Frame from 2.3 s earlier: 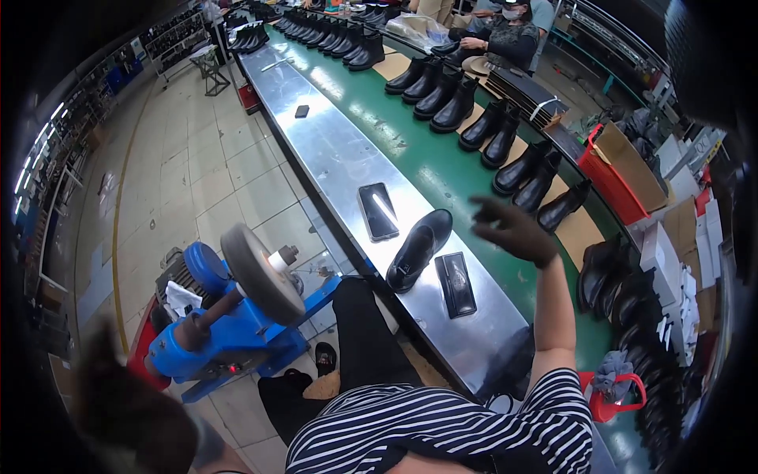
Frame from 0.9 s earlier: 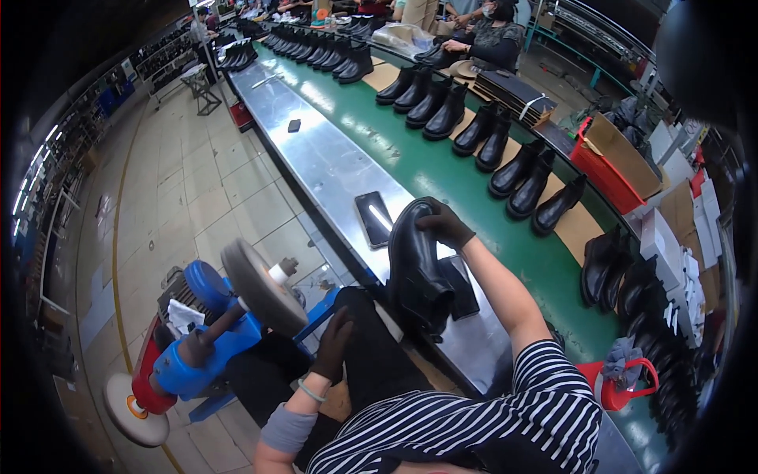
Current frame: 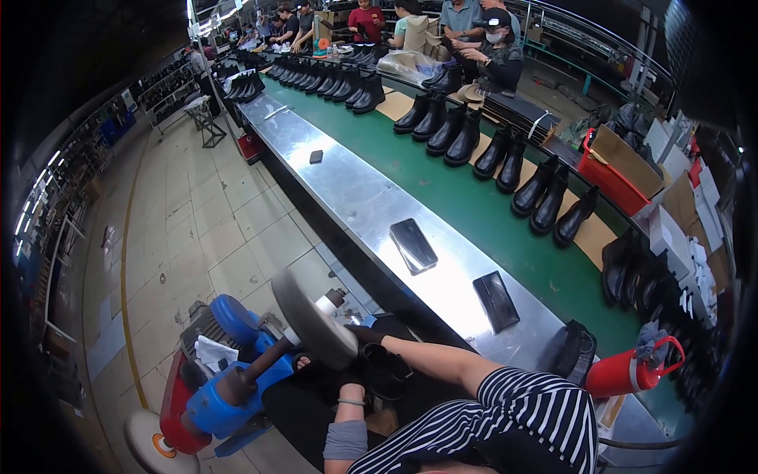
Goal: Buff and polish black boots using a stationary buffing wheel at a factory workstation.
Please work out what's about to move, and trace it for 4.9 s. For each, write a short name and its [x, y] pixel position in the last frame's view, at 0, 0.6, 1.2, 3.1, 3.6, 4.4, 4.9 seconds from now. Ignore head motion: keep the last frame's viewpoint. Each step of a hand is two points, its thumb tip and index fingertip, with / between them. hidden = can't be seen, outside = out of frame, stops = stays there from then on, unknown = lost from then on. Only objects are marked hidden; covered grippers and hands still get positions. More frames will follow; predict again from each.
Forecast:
black ankle boot: [381, 365] [381, 391] [389, 339] [373, 374] [376, 381] [389, 375] [406, 294]
left hand: [342, 354]/[353, 342] [358, 356]/[369, 346] [359, 340]/[362, 334] [357, 402]/[354, 389] [357, 370]/[368, 365] [362, 388]/[375, 375] [407, 320]/[406, 298]
right hand: [344, 329]/[337, 328] [364, 350]/[353, 342] [390, 363]/[385, 346] [376, 326]/[372, 343] [367, 325]/[360, 340] [363, 364]/[369, 319] [444, 356]/[423, 320]

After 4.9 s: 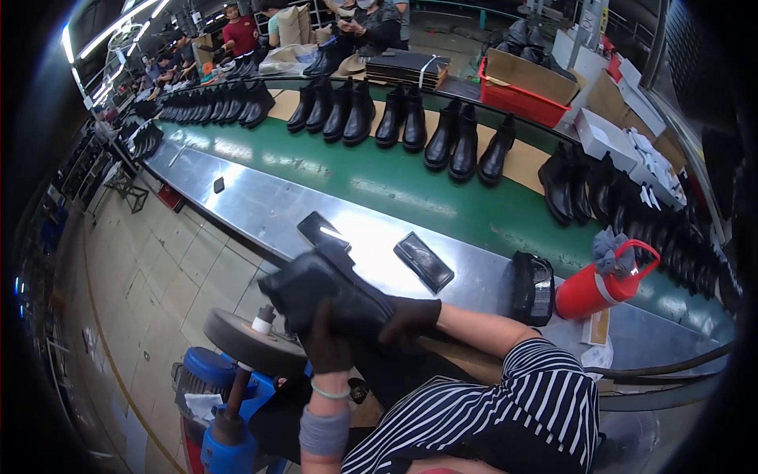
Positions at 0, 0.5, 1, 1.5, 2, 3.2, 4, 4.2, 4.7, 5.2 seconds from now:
black ankle boot: [326, 296] [535, 143] [532, 174] stops
black ankle boot: [495, 153] [495, 153] [498, 155] [491, 123] [352, 360] [340, 363] [352, 367] [350, 365] [356, 367] [355, 339]
left hand: [338, 320]/[329, 299] [357, 348]/[355, 335] [332, 374]/[332, 367] [341, 352]/[344, 345] [320, 349]/[325, 344] [311, 366]/[321, 356] [315, 369]/[325, 360] [313, 360]/[323, 351] [318, 364]/[328, 355] [321, 348]/[325, 344]
right hand: [384, 344]/[358, 313] [542, 161]/[528, 150] [487, 177]/[497, 169] [511, 151]/[511, 147] [318, 322]/[317, 317] [313, 297]/[292, 314] [297, 325]/[289, 332] [305, 316]/[296, 318] [310, 340]/[307, 343] [360, 360]/[353, 352]

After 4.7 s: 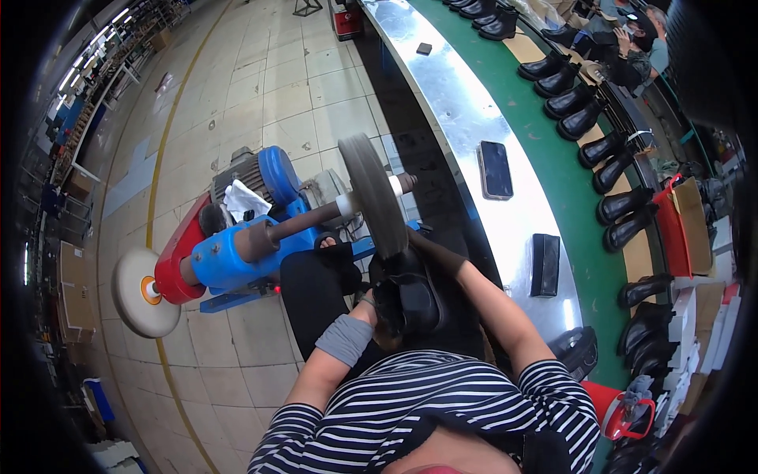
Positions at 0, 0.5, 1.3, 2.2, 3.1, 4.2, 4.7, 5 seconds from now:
black ankle boot: [409, 290] [444, 272] [403, 288] [428, 289] [385, 283] [418, 282] [435, 278] [414, 268]
left hand: [377, 258]/[391, 258] [402, 251]/[405, 250] [360, 250]/[373, 243] [395, 302]/[402, 277] [371, 267]/[389, 264] [400, 261]/[409, 255] [413, 257]/[418, 250] [391, 254]/[397, 244]
right hand: [408, 238]/[394, 236] [439, 293]/[432, 280] [425, 311]/[399, 260] [478, 286]/[466, 264] [413, 213]/[394, 229] [426, 246]/[443, 222] [407, 280]/[400, 251] [436, 284]/[433, 260]

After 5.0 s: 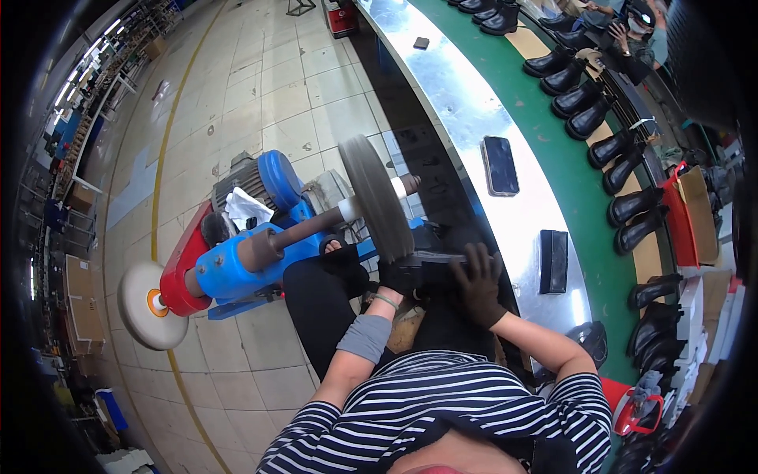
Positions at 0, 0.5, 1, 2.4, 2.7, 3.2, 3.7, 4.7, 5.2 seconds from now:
black ankle boot: [436, 270] [421, 264] [433, 277] [665, 292] stops
black wrapped rectangular bar: [553, 262] [553, 262] [553, 262] [558, 264] [582, 252] [423, 243] [412, 256] [496, 226] [538, 230]
left hand: [413, 256]/[420, 246] [405, 255]/[396, 236] [430, 275]/[429, 259] [441, 270]/[448, 268] [444, 268]/[450, 263] [426, 279]/[422, 257] [425, 277]/[426, 265] [442, 275]/[440, 248] [406, 265]/[406, 255]
right hand: [457, 288]/[457, 265] [444, 264]/[439, 245] [463, 295]/[490, 272] [559, 256]/[586, 252] [579, 239]/[599, 238] [409, 256]/[438, 229] [403, 271]/[428, 243] [484, 235]/[509, 218] [578, 240]/[594, 226]

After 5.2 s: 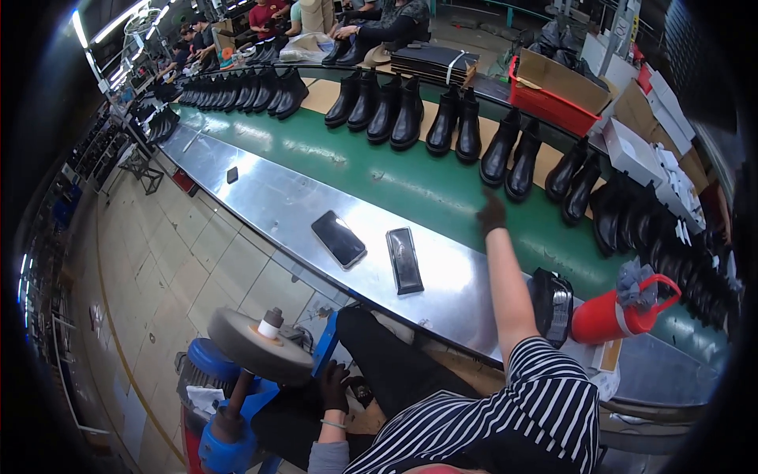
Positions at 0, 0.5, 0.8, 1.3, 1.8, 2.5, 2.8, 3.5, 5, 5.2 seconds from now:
black ankle boot: [522, 164] [544, 145] [499, 148] [324, 380] [322, 392] [317, 393] [306, 404] [298, 382] [290, 409] [302, 413]
left hand: [327, 382]/[323, 374] [337, 368]/[336, 359] [341, 370]/[341, 360] [319, 368]/[320, 358] [318, 379]/[326, 367] [303, 367]/[308, 357] [297, 380]/[302, 367] [290, 368]/[291, 354] [321, 423]/[326, 392] [325, 407]/[333, 381]
right hand: [448, 220]/[450, 198] [531, 168]/[532, 166] [522, 172]/[528, 161] [305, 338]/[306, 330] [287, 343]/[288, 352] [291, 330]/[284, 341] [285, 345]/[285, 362] [337, 369]/[333, 369] [361, 345]/[350, 342] [359, 355]/[353, 363]

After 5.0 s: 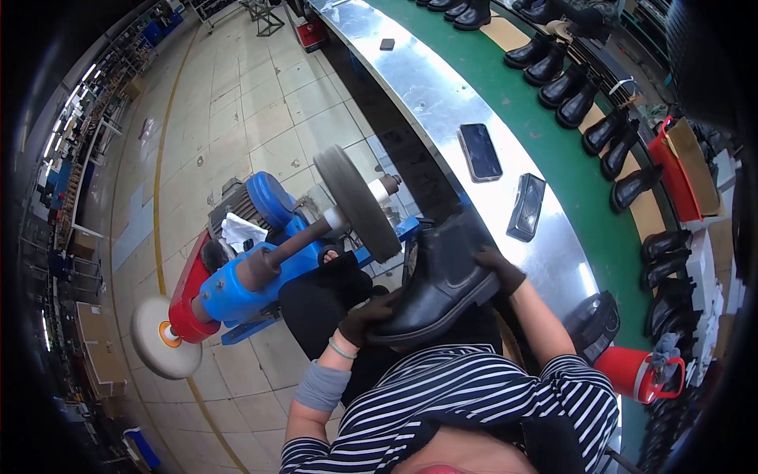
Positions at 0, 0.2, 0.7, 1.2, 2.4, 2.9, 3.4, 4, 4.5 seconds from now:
black ankle boot: [438, 284] [420, 296] [401, 274] [402, 281] [451, 265] [431, 269] [413, 263] [420, 275] [445, 260]
left hand: [392, 314]/[410, 284] [407, 299]/[423, 278] [385, 260]/[408, 257] [374, 271]/[384, 264] [412, 270]/[421, 261] [392, 258]/[406, 251] [388, 257]/[390, 244] [364, 254]/[377, 244] [414, 269]/[406, 252]
right hand: [479, 259]/[461, 250] [455, 268]/[440, 272] [416, 232]/[412, 240] [403, 213]/[387, 229] [448, 258]/[452, 219] [440, 291]/[436, 257] [429, 261]/[423, 238] [442, 282]/[445, 256] [468, 287]/[480, 247]

